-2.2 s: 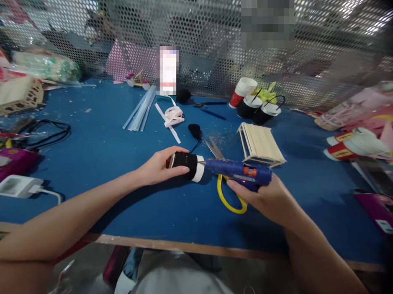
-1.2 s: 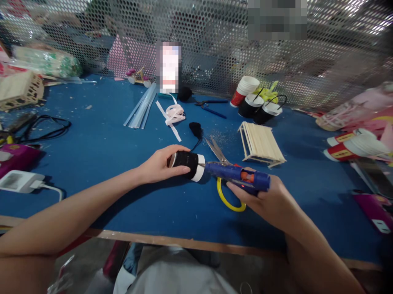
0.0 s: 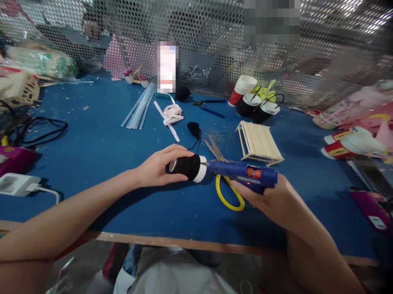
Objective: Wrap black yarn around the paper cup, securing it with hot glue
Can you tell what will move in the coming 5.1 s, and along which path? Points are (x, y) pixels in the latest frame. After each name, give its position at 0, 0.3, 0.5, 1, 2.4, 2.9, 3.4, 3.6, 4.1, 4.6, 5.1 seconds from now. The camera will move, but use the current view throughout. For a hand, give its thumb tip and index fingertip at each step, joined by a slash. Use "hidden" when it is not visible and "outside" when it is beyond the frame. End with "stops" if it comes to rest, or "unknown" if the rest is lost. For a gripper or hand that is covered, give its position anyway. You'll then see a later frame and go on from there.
paper cup wrapped in black yarn: (189, 167) (190, 168) (190, 166) (192, 168) (189, 163) (189, 164) (190, 164) (190, 165) (192, 170) (196, 181) (195, 179)
blue hot glue gun: (247, 174) (247, 174) (248, 172) (248, 170) (246, 181) (258, 168) (282, 128) (262, 133) (259, 135) (267, 144) (267, 144)
small bundle of black yarn: (194, 129) (194, 129) (194, 129) (194, 129) (194, 129) (194, 129) (194, 129) (194, 129) (194, 129) (194, 129) (198, 147)
left hand: (186, 178)/(195, 156) (186, 179)/(196, 158) (185, 179)/(196, 159) (184, 178)/(196, 163) (188, 171)/(189, 150) (188, 173)/(190, 151) (188, 173)/(191, 151) (188, 174)/(191, 151) (190, 183)/(197, 158) (190, 193)/(201, 169) (193, 186)/(195, 163)
right hand: (235, 184)/(238, 188) (237, 183)/(240, 189) (238, 181)/(238, 187) (239, 182)/(235, 179) (233, 193)/(241, 195) (238, 179)/(242, 183) (271, 135)/(274, 139) (262, 137)/(269, 143) (263, 138)/(267, 139) (192, 152)/(183, 161) (217, 140)/(217, 148)

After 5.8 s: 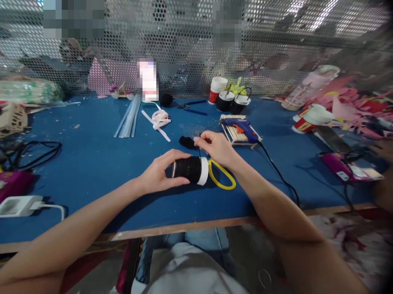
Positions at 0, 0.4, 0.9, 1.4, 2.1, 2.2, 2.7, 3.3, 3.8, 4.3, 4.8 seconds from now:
paper cup wrapped in black yarn: (191, 170) (192, 167) (193, 165) (187, 157) (185, 161) (186, 163) (188, 170) (189, 171) (189, 173) (183, 161) (181, 159)
blue hot glue gun: (244, 130) (244, 130) (244, 130) (244, 130) (244, 130) (244, 130) (244, 130) (244, 130) (244, 130) (241, 126) (238, 123)
left hand: (188, 182)/(191, 158) (188, 183)/(192, 157) (189, 181)/(193, 159) (185, 171)/(186, 152) (187, 172)/(184, 146) (188, 176)/(186, 147) (190, 183)/(191, 150) (191, 184)/(192, 151) (191, 184)/(192, 160) (186, 170)/(185, 149) (183, 169)/(184, 148)
right hand: (194, 138)/(199, 147) (192, 142)/(198, 150) (192, 144)/(201, 151) (202, 135)/(206, 149) (203, 141)/(195, 141) (202, 142)/(189, 146) (207, 135)/(197, 147) (203, 133)/(185, 152) (183, 130)/(190, 142) (245, 134)/(247, 133) (231, 138)/(234, 140)

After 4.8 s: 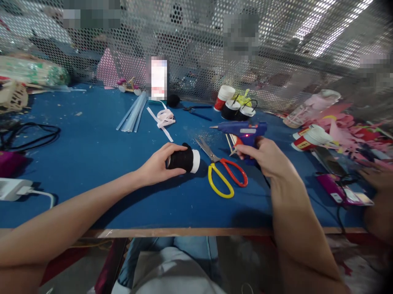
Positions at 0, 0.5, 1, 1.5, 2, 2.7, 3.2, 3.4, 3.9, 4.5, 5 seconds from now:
blue hot glue gun: (244, 131) (231, 155) (227, 164) (226, 164) (228, 165) (229, 161) (226, 158) (230, 161) (227, 159) (228, 164) (229, 163)
right hand: (235, 146)/(238, 148) (218, 168)/(220, 169) (215, 173)/(219, 169) (217, 172)/(223, 175) (218, 172)/(220, 175) (218, 172)/(223, 172) (216, 168)/(224, 173) (218, 170)/(225, 174) (216, 168)/(223, 172) (217, 173)/(219, 171) (218, 171)/(219, 168)

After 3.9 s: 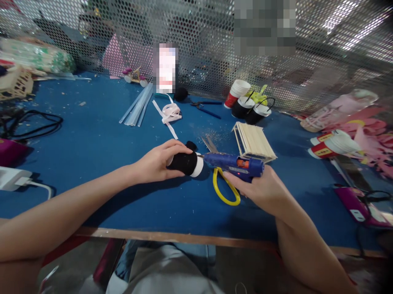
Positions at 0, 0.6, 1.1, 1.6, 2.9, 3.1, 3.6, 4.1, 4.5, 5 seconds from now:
paper cup wrapped in black yarn: (186, 163) (184, 159) (185, 160) (188, 164) (188, 160) (188, 160) (190, 164) (194, 168) stops
blue hot glue gun: (237, 165) (238, 170) (239, 169) (238, 163) (266, 137) (268, 135) (264, 138) (270, 145) stops
small bundle of black yarn: (191, 146) (191, 146) (191, 146) (191, 146) (191, 146) (191, 146) (191, 146) (191, 146) (191, 150) (196, 153)
left hand: (183, 173)/(193, 153) (186, 169)/(187, 148) (186, 170)/(188, 148) (185, 175)/(194, 154) (186, 171)/(190, 148) (186, 172)/(191, 148) (185, 175)/(196, 157) (185, 176)/(199, 168) (186, 179)/(202, 167) (187, 182)/(195, 153)

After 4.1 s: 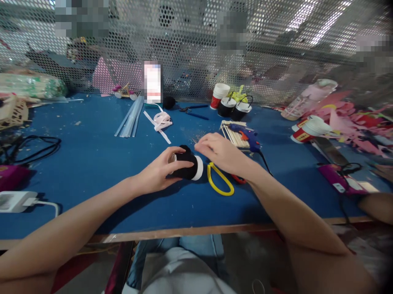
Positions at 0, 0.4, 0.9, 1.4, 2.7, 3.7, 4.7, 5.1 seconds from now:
paper cup wrapped in black yarn: (187, 167) (187, 169) (186, 167) (187, 167) (189, 172) (192, 171) (188, 169) (193, 176)
left hand: (181, 175)/(192, 165) (182, 178)/(194, 165) (183, 180)/(186, 153) (186, 179)/(184, 155) (188, 188)/(186, 163) (189, 187)/(191, 163) (186, 182)/(190, 159) (188, 189)/(195, 168)
right hand: (196, 146)/(199, 157) (190, 153)/(188, 156) (189, 162)/(193, 162) (198, 152)/(196, 149) (199, 150)/(196, 146) (198, 154)/(194, 148) (203, 149)/(202, 156) (196, 156)/(195, 169)

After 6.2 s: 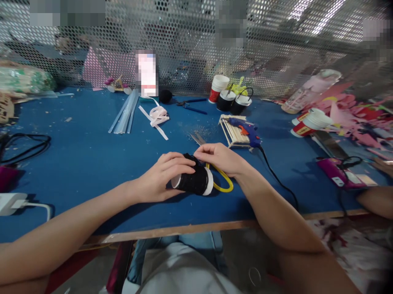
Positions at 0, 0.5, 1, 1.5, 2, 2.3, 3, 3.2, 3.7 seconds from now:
paper cup wrapped in black yarn: (194, 179) (194, 180) (193, 186) (193, 185) (194, 183) (193, 180) (183, 155) (182, 155) (188, 173)
small bundle of black yarn: (190, 158) (192, 155) (203, 134) (197, 136) (190, 145) (186, 149) hidden hidden hidden
left hand: (186, 189)/(194, 174) (187, 193)/(194, 171) (190, 195)/(194, 173) (189, 198)/(195, 172) (187, 197)/(195, 168) (186, 195)/(194, 166) (183, 169)/(179, 145) (184, 164)/(182, 145) (191, 184)/(194, 154)
right hand: (195, 155)/(194, 161) (196, 149)/(197, 153) (209, 127)/(212, 130) (202, 131)/(204, 133) (195, 140)/(196, 141) (190, 146)/(191, 147) (197, 155)/(194, 141) (196, 157)/(195, 145) (210, 128)/(187, 148)

